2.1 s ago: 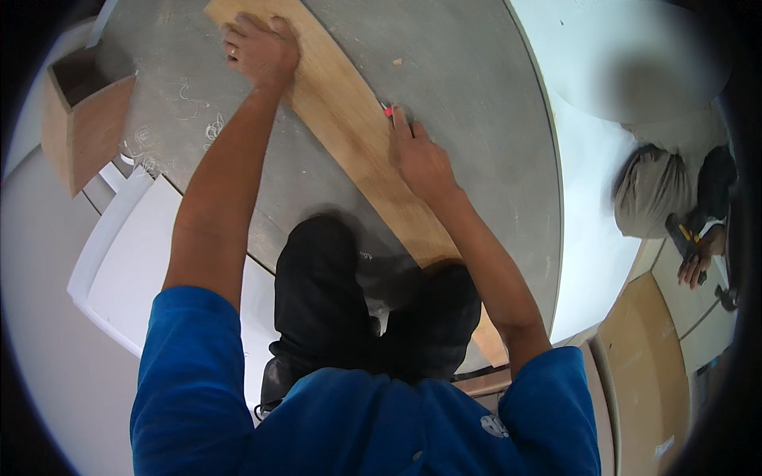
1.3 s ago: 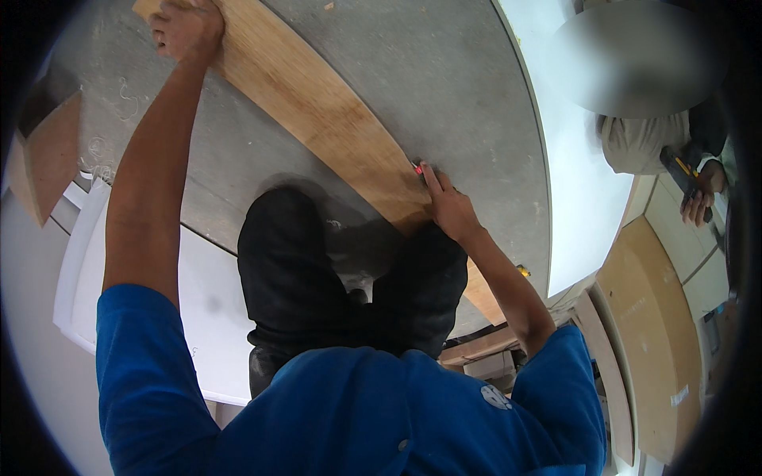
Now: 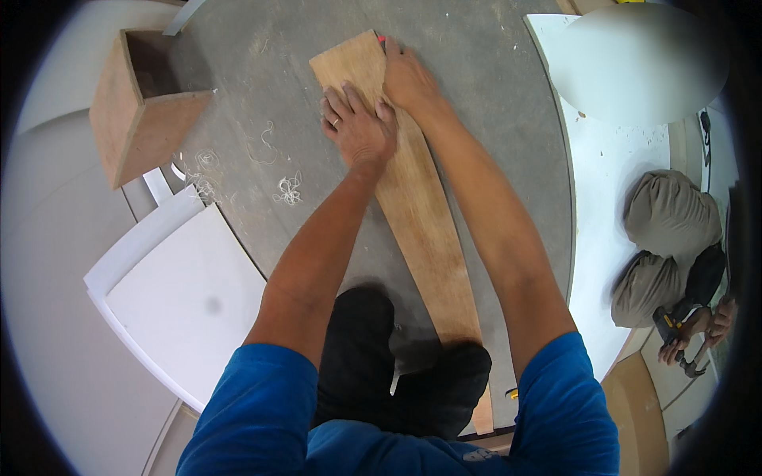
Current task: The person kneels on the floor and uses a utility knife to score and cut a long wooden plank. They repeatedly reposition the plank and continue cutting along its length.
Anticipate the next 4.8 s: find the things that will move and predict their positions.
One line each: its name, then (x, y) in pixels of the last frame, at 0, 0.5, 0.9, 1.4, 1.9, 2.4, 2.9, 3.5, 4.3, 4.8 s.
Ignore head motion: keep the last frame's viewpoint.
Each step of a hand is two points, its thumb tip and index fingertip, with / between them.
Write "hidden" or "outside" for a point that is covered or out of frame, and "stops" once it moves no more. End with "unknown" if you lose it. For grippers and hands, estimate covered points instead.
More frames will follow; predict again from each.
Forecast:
red and black utility knife: (385, 46) (416, 113) (444, 187) (465, 268) (477, 318) (434, 106) (383, 47) (415, 117) (470, 285) (475, 291)
left hand: (381, 104)/(343, 86) (379, 99)/(340, 82) (377, 96)/(340, 79) (371, 89)/(336, 74) (370, 84)/(334, 69) (376, 100)/(337, 83) (378, 104)/(340, 87) (379, 99)/(340, 81) (370, 86)/(333, 70) (426, 157)/(395, 126)
right hand: (391, 77)/(396, 44) (425, 140)/(426, 110) (453, 214)/(454, 183) (469, 293)/(473, 262) (481, 338)/(485, 309) (439, 133)/(443, 99) (392, 77)/(396, 44) (425, 144)/(427, 112) (475, 308)/(478, 279) (476, 311)/(481, 286)

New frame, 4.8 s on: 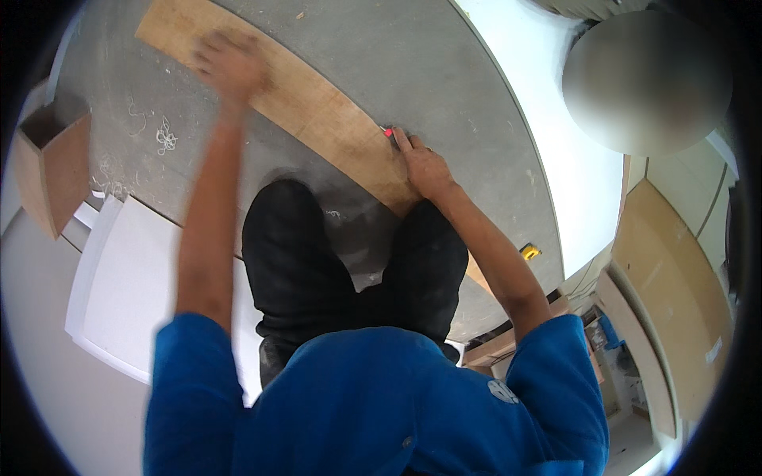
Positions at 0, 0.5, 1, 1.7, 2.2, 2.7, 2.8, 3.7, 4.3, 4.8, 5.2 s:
red and black utility knife: (393, 138) (382, 136) (405, 161) (439, 166) (370, 128) (431, 184) (436, 190) (480, 239) (404, 143) (372, 131) (376, 137)
left hand: (248, 41)/(209, 39) (322, 89)/(281, 79) (310, 84)/(271, 74) (305, 81)/(266, 71) (307, 81)/(268, 70) (307, 81)/(266, 69) (306, 81)/(265, 68) (305, 78)/(265, 68) (300, 80)/(264, 69) (288, 77)/(253, 67) (303, 83)/(265, 72)
right hand: (408, 159)/(396, 129) (401, 155)/(390, 131) (422, 179)/(410, 154) (443, 186)/(441, 159) (387, 146)/(376, 124) (442, 201)/(435, 176) (447, 206)/(440, 181) (490, 252)/(484, 231) (416, 164)/(404, 141) (383, 145)/(372, 132) (392, 154)/(383, 134)

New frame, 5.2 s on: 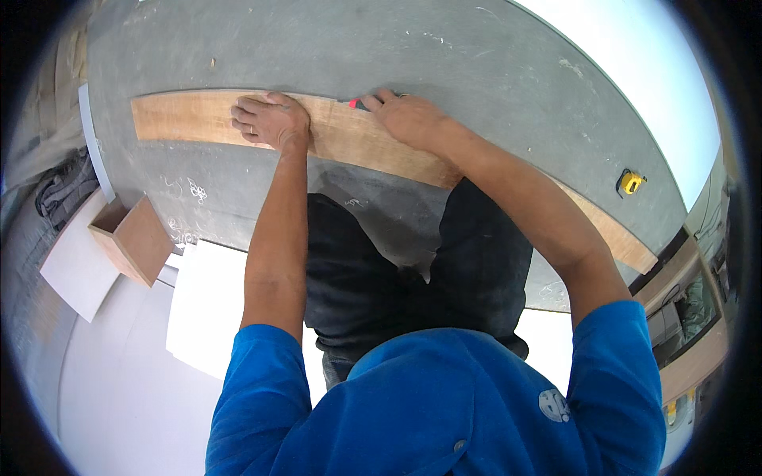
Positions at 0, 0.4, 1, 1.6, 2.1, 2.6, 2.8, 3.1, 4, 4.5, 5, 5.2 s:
red and black utility knife: (361, 105) (436, 125) (528, 167) (571, 170) (347, 100) (470, 137) (519, 161) (551, 179) (497, 129) (345, 106) (167, 114) (147, 101)
left hand: (270, 94)/(239, 102) (270, 93)/(237, 102) (263, 93)/(235, 103) (267, 93)/(236, 101) (275, 92)/(242, 101) (269, 92)/(236, 101) (267, 92)/(236, 101) (266, 92)/(236, 100) (287, 98)/(269, 96) (350, 147)/(324, 110) (174, 116)/(175, 115) (145, 105)/(147, 103)
right hand: (385, 115)/(371, 99) (453, 141)/(441, 118) (551, 181)/(530, 156) (571, 184)/(567, 156) (375, 110)/(358, 96) (494, 149)/(473, 127) (538, 173)/(522, 151) (568, 194)/(555, 171) (494, 129)/(488, 130) (326, 122)/(329, 118) (319, 126)/(305, 111) (321, 131)/(306, 120)

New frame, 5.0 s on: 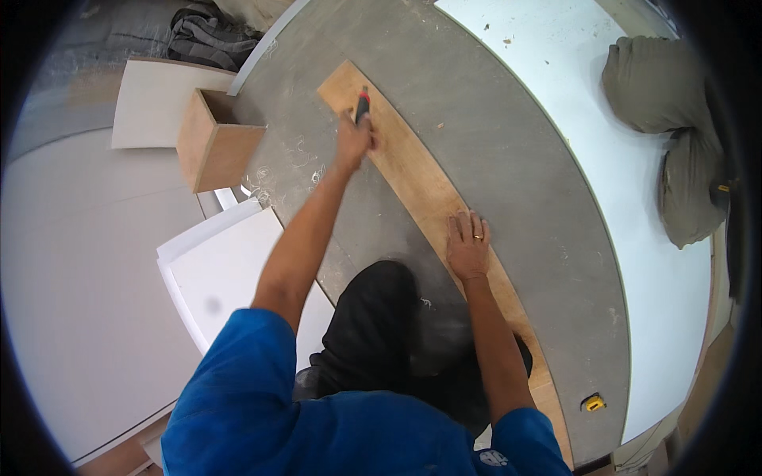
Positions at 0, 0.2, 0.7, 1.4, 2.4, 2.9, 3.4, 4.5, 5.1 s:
red and black utility knife: (362, 107) (350, 74) (340, 66) (368, 105) (406, 194) (462, 262) (451, 145) (364, 71) (396, 105)
left hand: (368, 117)/(364, 114) (348, 75)/(347, 74) (347, 56)/(347, 61) (376, 92)/(374, 94) (396, 181)/(409, 190) (460, 255)/(470, 263) (396, 137)/(375, 124) (403, 146)/(381, 131) (402, 144)/(380, 129)
right hand: (450, 237)/(451, 219) (447, 241)/(445, 224) (447, 245)/(444, 225) (443, 239)/(438, 220) (439, 234)/(438, 225) (472, 261)/(458, 254) (445, 158)/(453, 143) (372, 85)/(371, 67) (406, 125)/(404, 102)

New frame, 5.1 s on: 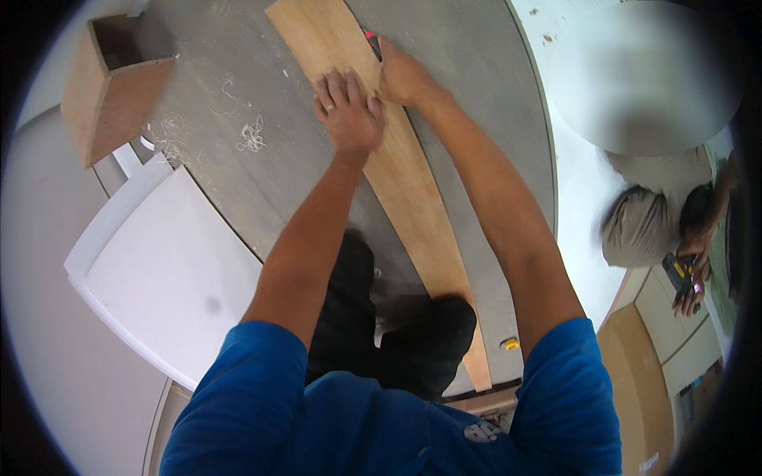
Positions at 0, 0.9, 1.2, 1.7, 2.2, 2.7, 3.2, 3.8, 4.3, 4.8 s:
red and black utility knife: (375, 45) (447, 204) (458, 239) (470, 285) (514, 327) (495, 225) (471, 239) (466, 341) (480, 330) (486, 346)
left hand: (373, 97)/(347, 72) (374, 89)/(349, 64) (372, 86)/(349, 61) (368, 81)/(342, 57) (364, 81)/(340, 58) (374, 89)/(348, 65) (382, 86)/(345, 60) (393, 173)/(393, 158) (467, 334)/(482, 326) (482, 347)/(485, 338)
right hand: (384, 75)/(385, 43) (450, 223)/(454, 195) (462, 257)/(466, 230) (471, 299)/(476, 273) (505, 339)/(515, 321) (486, 233)/(498, 220) (455, 240)/(469, 236) (468, 329)/(462, 329) (477, 333)/(471, 322) (470, 351)/(465, 357)

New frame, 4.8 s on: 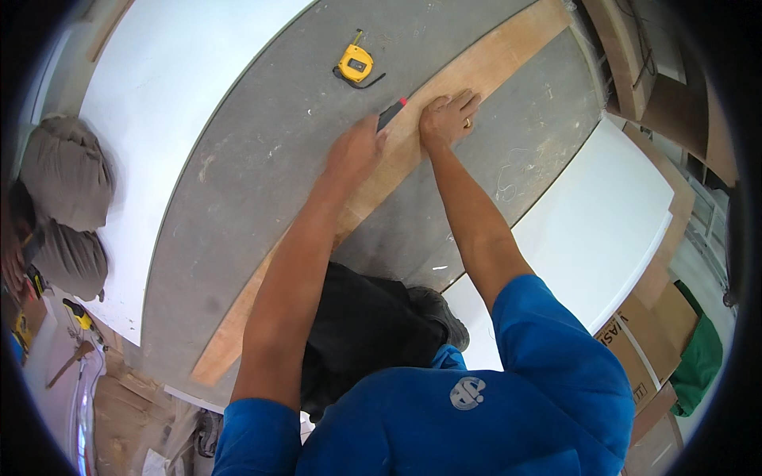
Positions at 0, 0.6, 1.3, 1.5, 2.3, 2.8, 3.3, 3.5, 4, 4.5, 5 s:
red and black utility knife: (389, 114) (427, 77) (383, 124) (331, 181) (305, 209) (309, 214) (263, 276) (247, 302) (242, 299) (406, 99) (458, 53)
left hand: (385, 132)/(374, 123) (421, 92)/(408, 85) (377, 146)/(363, 138) (326, 203)/(312, 197) (296, 231)/(290, 216) (298, 237)/(297, 225) (256, 296)/(252, 283) (245, 315)/(241, 305) (239, 311)/(232, 301) (398, 112)/(392, 89) (449, 67)/(442, 56)
right hand: (446, 98)/(472, 92) (441, 102)/(467, 98) (442, 100)/(469, 95) (444, 99)/(471, 94) (448, 95)/(474, 92) (452, 92)/(477, 90) (459, 92)/(482, 90) (458, 92)/(481, 88) (459, 90)/(481, 88) (445, 102)/(468, 94) (436, 106)/(459, 98)

